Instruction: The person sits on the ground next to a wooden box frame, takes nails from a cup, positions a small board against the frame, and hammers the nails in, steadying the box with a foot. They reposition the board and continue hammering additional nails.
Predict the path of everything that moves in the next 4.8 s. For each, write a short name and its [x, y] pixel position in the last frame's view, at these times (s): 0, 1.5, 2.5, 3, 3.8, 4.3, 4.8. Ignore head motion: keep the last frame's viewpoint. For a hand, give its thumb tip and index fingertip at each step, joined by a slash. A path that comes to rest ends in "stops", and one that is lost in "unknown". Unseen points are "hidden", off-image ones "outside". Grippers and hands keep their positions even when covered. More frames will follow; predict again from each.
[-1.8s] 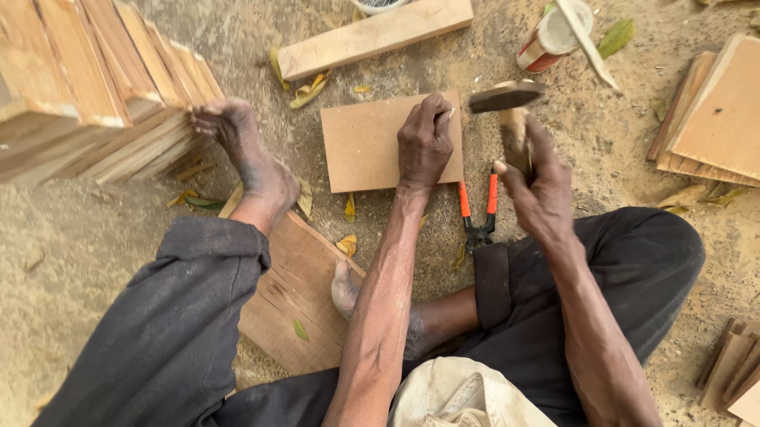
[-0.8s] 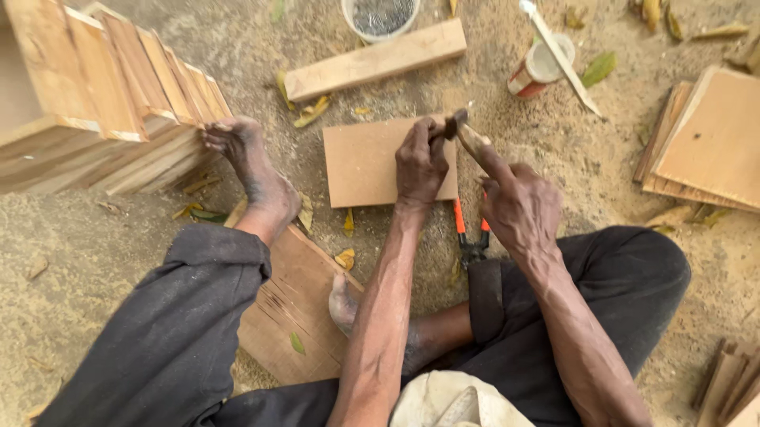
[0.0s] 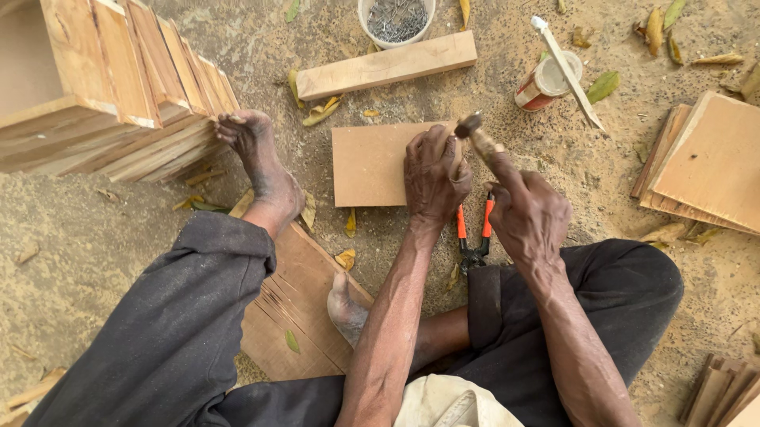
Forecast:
hammer with wooden handle: [487, 148] [491, 155] [478, 160] [491, 157] [492, 155] [480, 158] [479, 161]
left hand: [461, 165]/[451, 134] [453, 166]/[435, 125] [457, 164]/[444, 127] [456, 167]/[437, 126] [457, 164]/[436, 118] stops
right hand: [504, 183]/[497, 154] [495, 184]/[495, 153] [492, 191]/[487, 157] [501, 190]/[494, 155] [496, 186]/[492, 154] [492, 190]/[483, 157] [487, 191]/[483, 157]

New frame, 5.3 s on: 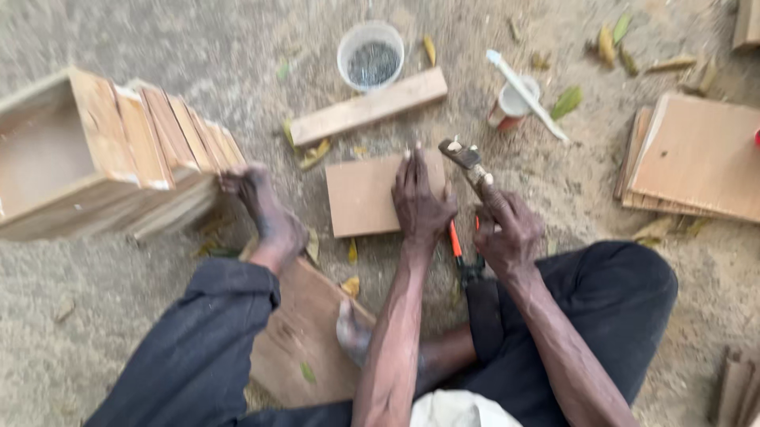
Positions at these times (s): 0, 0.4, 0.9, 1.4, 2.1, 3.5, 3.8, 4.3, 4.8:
hammer with wooden handle: [480, 179] [464, 183] [465, 188] [495, 181] [490, 188] [484, 192] [483, 191] [484, 192] [487, 200]
wooden box frame topped with a small board: [387, 193] [386, 194] [385, 193] [386, 191] [378, 177] stops
left hand: [448, 188]/[415, 148] [447, 185]/[430, 147] [449, 187]/[415, 149] [460, 206]/[420, 160] [430, 205]/[412, 169] [367, 60]/[368, 63] [358, 60]/[365, 65] [357, 60]/[358, 66] [386, 154]/[387, 152]
right hand: [484, 204]/[474, 177] [480, 216]/[463, 184] [475, 218]/[468, 182] [487, 206]/[502, 169] [472, 211]/[501, 165] [471, 230]/[483, 181] [472, 229]/[485, 180] [474, 228]/[485, 180] [464, 220]/[487, 169]

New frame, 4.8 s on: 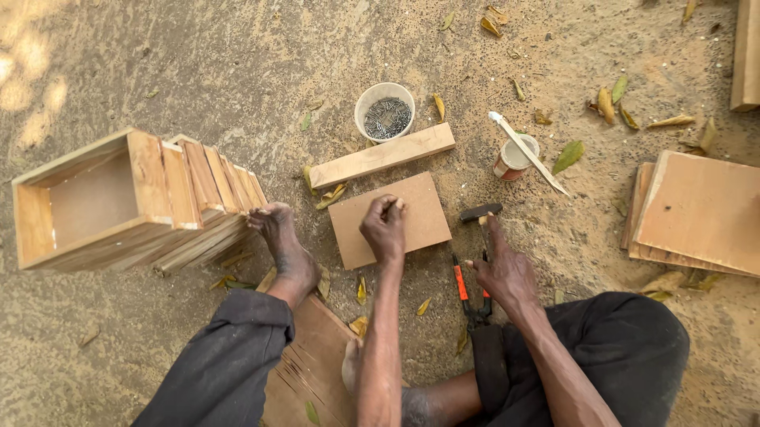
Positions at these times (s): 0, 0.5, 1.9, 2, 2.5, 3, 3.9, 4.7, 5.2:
hammer with wooden handle: [492, 241] [492, 241] [495, 247] [495, 246] [503, 241] [478, 241] [477, 238] [476, 237] [472, 241]
left hand: [397, 198]/[399, 197] [421, 210]/[419, 209] [440, 222]/[434, 217] [440, 222]/[434, 217] [441, 222]/[434, 217] [441, 225]/[437, 221] [442, 226]/[438, 217] [434, 241]/[434, 221] [436, 241]/[434, 221]
right hand: [473, 264]/[496, 215] [461, 239]/[470, 194] [500, 266]/[513, 226] [502, 270]/[514, 240] [506, 271]/[517, 235] [490, 270]/[490, 241] [494, 270]/[486, 241] [495, 272]/[487, 245] [489, 272]/[483, 248]

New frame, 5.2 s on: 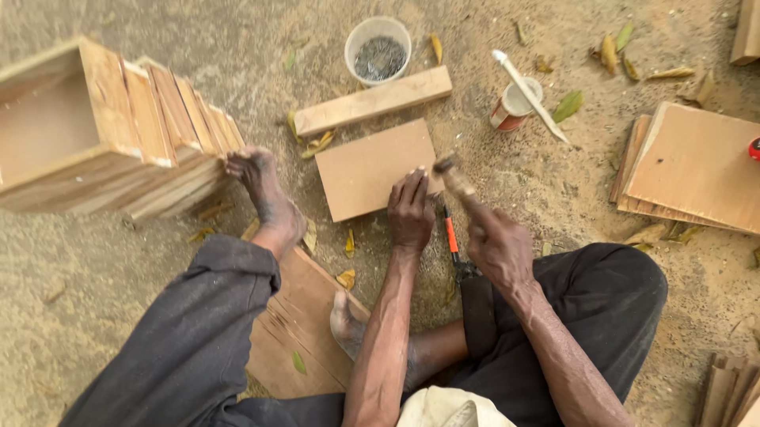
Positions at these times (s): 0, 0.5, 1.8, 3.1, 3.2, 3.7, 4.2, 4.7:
hammer with wooden handle: [464, 192] [478, 186] [474, 192] [466, 196] [463, 190] [465, 194] [474, 190] [481, 183]
left hand: [425, 194]/[425, 174] [420, 201]/[422, 176] [423, 194]/[424, 172] [422, 196]/[418, 161] [424, 193]/[418, 162] [425, 192]/[417, 161] [425, 195]/[417, 167] [425, 180]/[403, 138]
right hand: [479, 224]/[474, 201] [482, 220]/[478, 191] [482, 219]/[475, 204] [475, 226]/[472, 195] [476, 224]/[472, 196] [473, 225]/[469, 195] [478, 220]/[470, 193] [481, 215]/[482, 184]

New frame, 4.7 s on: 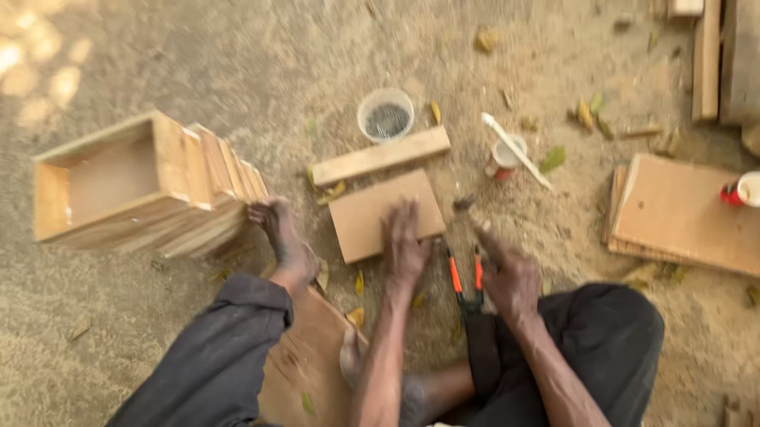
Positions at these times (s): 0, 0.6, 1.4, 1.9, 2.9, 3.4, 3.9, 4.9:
hammer with wooden handle: [480, 228] [499, 236] stops
wooden box frame topped with a small board: [387, 216] [399, 228] [401, 234] [401, 233] [408, 212] [404, 232] stops
left hand: [429, 226]/[409, 189] [423, 264]/[419, 194] [427, 271]/[414, 197] [426, 269]/[412, 195] [453, 236]/[400, 172] [386, 213]/[355, 211] [371, 238]/[363, 228] [372, 140]/[379, 131]
right hand: [483, 258]/[482, 229] [456, 234]/[451, 213] [448, 245]/[441, 226] [452, 244]/[445, 227] [453, 241]/[457, 220] [438, 238]/[442, 205] [433, 236]/[431, 218] [486, 251]/[476, 234]

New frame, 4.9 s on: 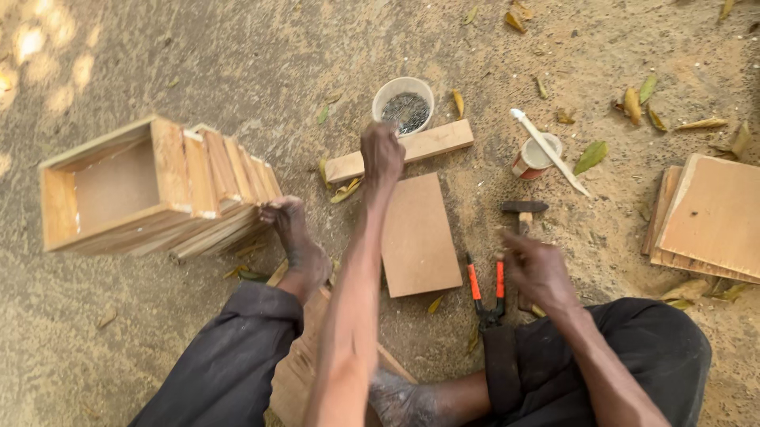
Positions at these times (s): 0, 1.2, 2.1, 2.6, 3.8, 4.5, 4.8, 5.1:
hammer with wooden handle: [525, 238] [525, 238] [525, 238] [525, 238] [530, 233] [491, 271] stops
wooden box frame topped with a small board: [417, 235] [417, 235] [418, 228] [409, 219] stops
left hand: [389, 131]/[396, 121] [392, 139]/[396, 153] [422, 223]/[421, 220] [415, 224]/[413, 221] [446, 244]/[443, 239] stops
right hand: [509, 254]/[500, 234] [485, 256]/[477, 226] [465, 276]/[449, 238] [460, 252]/[457, 220] [513, 251]/[532, 224] [505, 304]/[508, 262] [504, 305]/[500, 265] [507, 303]/[496, 276]

